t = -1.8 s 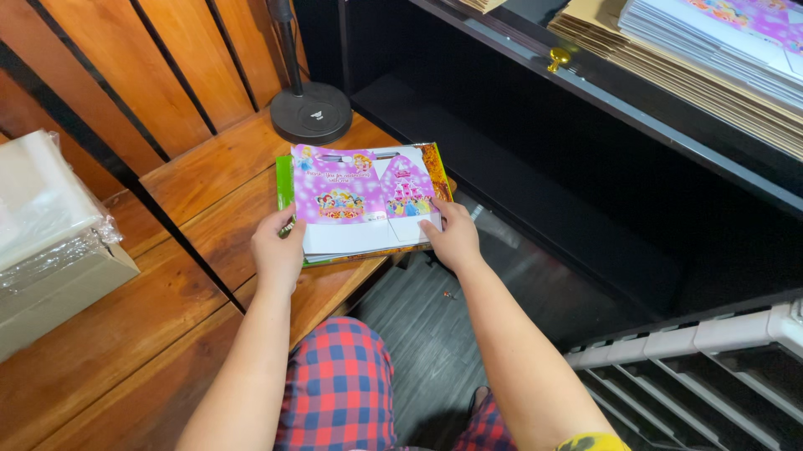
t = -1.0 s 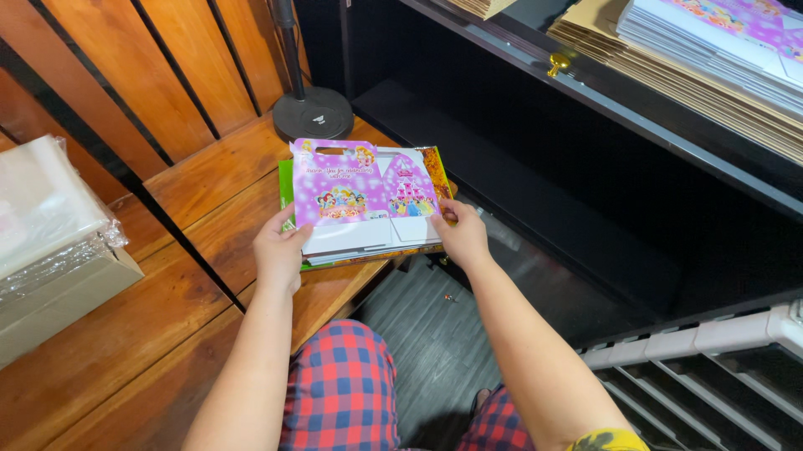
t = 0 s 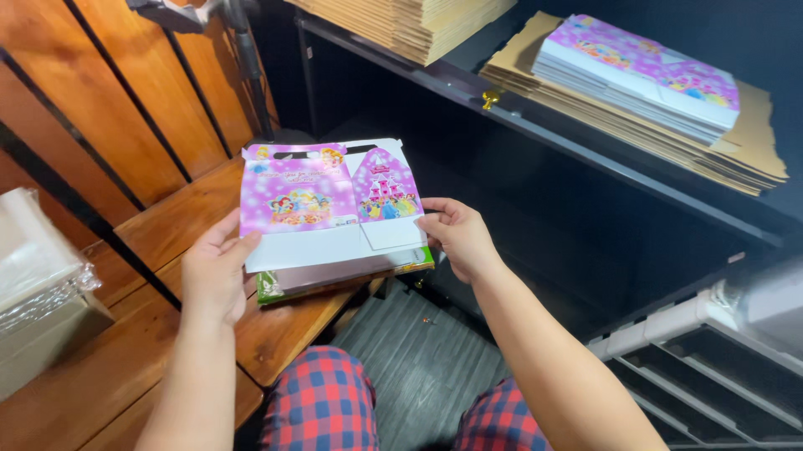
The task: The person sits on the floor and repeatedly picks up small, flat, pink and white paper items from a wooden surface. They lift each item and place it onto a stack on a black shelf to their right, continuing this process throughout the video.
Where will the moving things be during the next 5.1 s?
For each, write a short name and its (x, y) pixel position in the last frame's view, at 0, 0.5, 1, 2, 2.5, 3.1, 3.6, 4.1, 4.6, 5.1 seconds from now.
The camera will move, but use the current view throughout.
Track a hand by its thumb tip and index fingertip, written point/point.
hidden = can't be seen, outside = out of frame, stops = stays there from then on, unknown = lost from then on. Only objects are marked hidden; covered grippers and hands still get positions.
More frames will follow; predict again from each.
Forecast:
pink princess flat gift box: (333, 204) (459, 91) (665, 14) (649, 60) (642, 66) (636, 68) (642, 74) stops
pink princess flat gift box: hidden (492, 215) (492, 215) (492, 215) (492, 215) (492, 215) (492, 215) (492, 215) (356, 247) (342, 245)
left hand: (259, 233)/(239, 213) (354, 135)/(325, 93) (566, 54)/outside (571, 64)/(554, 30) (566, 73)/(548, 40) (567, 69)/(545, 41) (447, 162)/(429, 127) (295, 252)/(284, 239) (281, 267)/(267, 254) (280, 272)/(267, 258)
right hand: (415, 222)/(417, 202) (567, 149)/(575, 119) (765, 92)/(766, 76) (729, 102)/(739, 87) (719, 112)/(730, 101) (713, 110)/(728, 104) (708, 108)/(718, 96) (484, 208)/(486, 197) (403, 252)/(408, 233) (396, 254)/(404, 235)

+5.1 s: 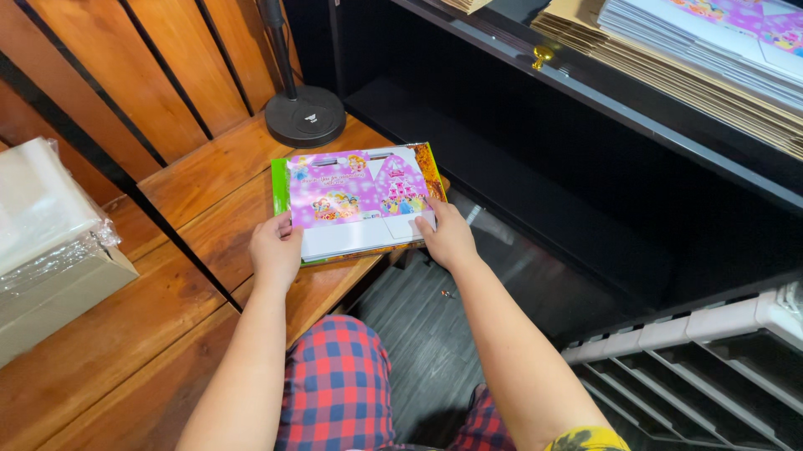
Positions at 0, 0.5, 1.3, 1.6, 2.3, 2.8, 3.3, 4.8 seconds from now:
pink princess flat gift box: (359, 203) (357, 196) (357, 197) (356, 195) (362, 181) (360, 172) (465, 82) outside
left hand: (300, 229)/(288, 213) (300, 214)/(292, 202) (303, 223)/(287, 204) (312, 218)/(288, 200) (309, 219)/(290, 196) (292, 212)/(271, 182) (346, 130)/(320, 86) outside
right hand: (418, 219)/(428, 198) (414, 222)/(425, 200) (414, 224)/(426, 201) (415, 224)/(427, 199) (434, 206)/(444, 190) (441, 203)/(448, 175) (573, 146)/(590, 105) outside

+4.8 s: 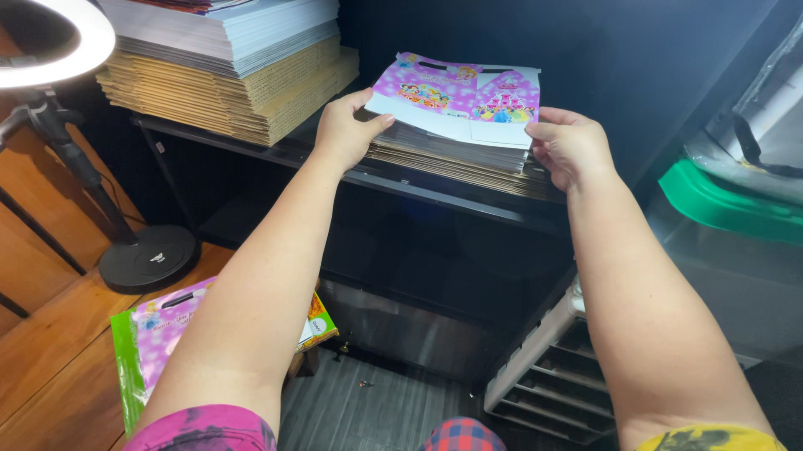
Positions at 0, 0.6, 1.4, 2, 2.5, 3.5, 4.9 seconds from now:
pink princess flat gift box: (457, 100) (451, 115) (451, 116) (457, 120) stops
pink princess flat gift box: (163, 328) (163, 328) (163, 328) (163, 328) (163, 328) (169, 348) (145, 350)
left hand: (395, 116)/(370, 90) (393, 125)/(371, 105) (393, 127)/(371, 109) (267, 243)/(257, 225) (162, 380)/(149, 368) (170, 381)/(141, 369) (155, 376)/(140, 361)
right hand: (520, 130)/(536, 113) (519, 143)/(531, 133) (518, 143)/(529, 138) (461, 176)/(462, 162) (338, 287)/(336, 277) (289, 332)/(301, 303) (283, 337)/(301, 305)

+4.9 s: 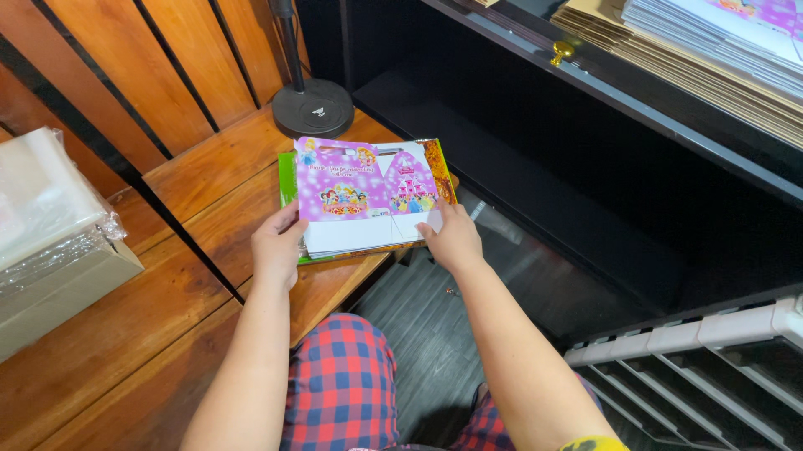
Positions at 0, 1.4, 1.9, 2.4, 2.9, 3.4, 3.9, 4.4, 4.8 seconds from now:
pink princess flat gift box: (369, 195) (371, 177) (419, 135) outside outside outside outside (796, 7) (790, 11)
left hand: (311, 219)/(301, 202) (309, 214)/(286, 188) (308, 179)/(283, 138) (551, 58)/outside outside outside (692, 12)/outside (692, 16)/outside (695, 15)/outside
right hand: (420, 225)/(441, 201) (445, 205)/(454, 185) (510, 180)/(521, 140) outside outside outside outside outside outside

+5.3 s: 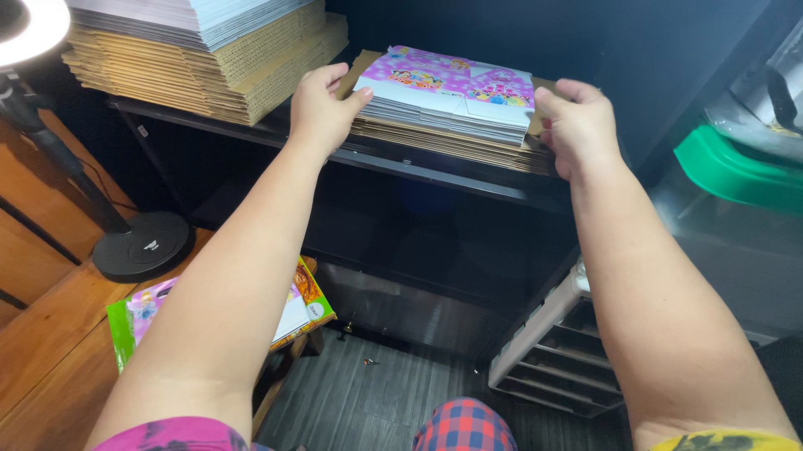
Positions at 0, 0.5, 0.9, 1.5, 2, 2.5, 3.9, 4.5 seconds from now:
pink princess flat gift box: (151, 307) (151, 307) (151, 307) (208, 322) (206, 324) (203, 324) (199, 307) (169, 297)
left hand: (370, 91)/(345, 66) (234, 269)/(225, 256) (165, 356)/(149, 348) (163, 376)/(136, 362) (166, 375)/(140, 362) (154, 370)/(142, 365) (157, 371)/(143, 359) (108, 375)/(84, 351)
right hand: (537, 88)/(555, 82) (443, 167)/(441, 156) (343, 270)/(340, 262) (285, 317)/(298, 287) (282, 326)/(295, 293) (280, 329)/(296, 296) (292, 304)/(302, 283) (288, 297)/(290, 266)

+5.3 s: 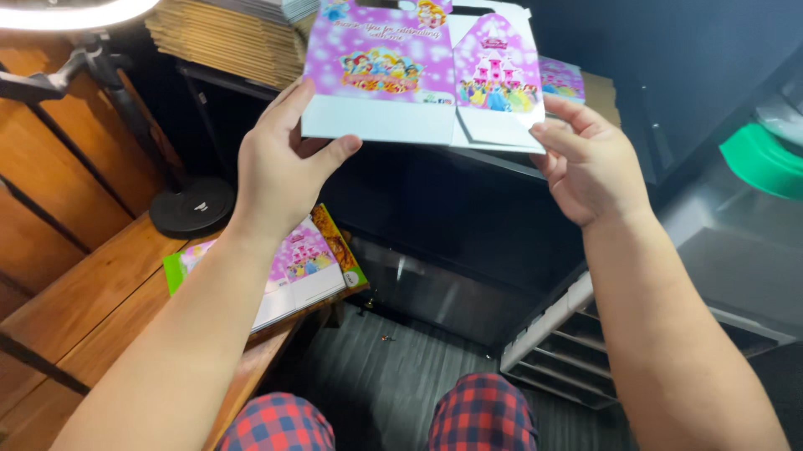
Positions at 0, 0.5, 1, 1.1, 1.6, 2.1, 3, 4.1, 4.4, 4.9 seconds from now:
pink princess flat gift box: (423, 73) (500, 31) (505, 43) (505, 48) (503, 62) (500, 72) (504, 80) stops
left hand: (357, 140)/(322, 75) (433, 61)/(420, 17) (446, 65)/(430, 25) (446, 70)/(426, 29) (446, 78)/(426, 43) (447, 82)/(422, 56) (361, 188)/(349, 165) (221, 331)/(187, 316) (224, 330)/(194, 316) (221, 326)/(195, 313)
right hand: (537, 126)/(542, 101) (591, 79)/(600, 61) (583, 84)/(589, 68) (581, 86)/(589, 71) (575, 97)/(579, 85) (573, 100)/(582, 94) (534, 133)/(540, 117) (320, 288)/(333, 260) stops

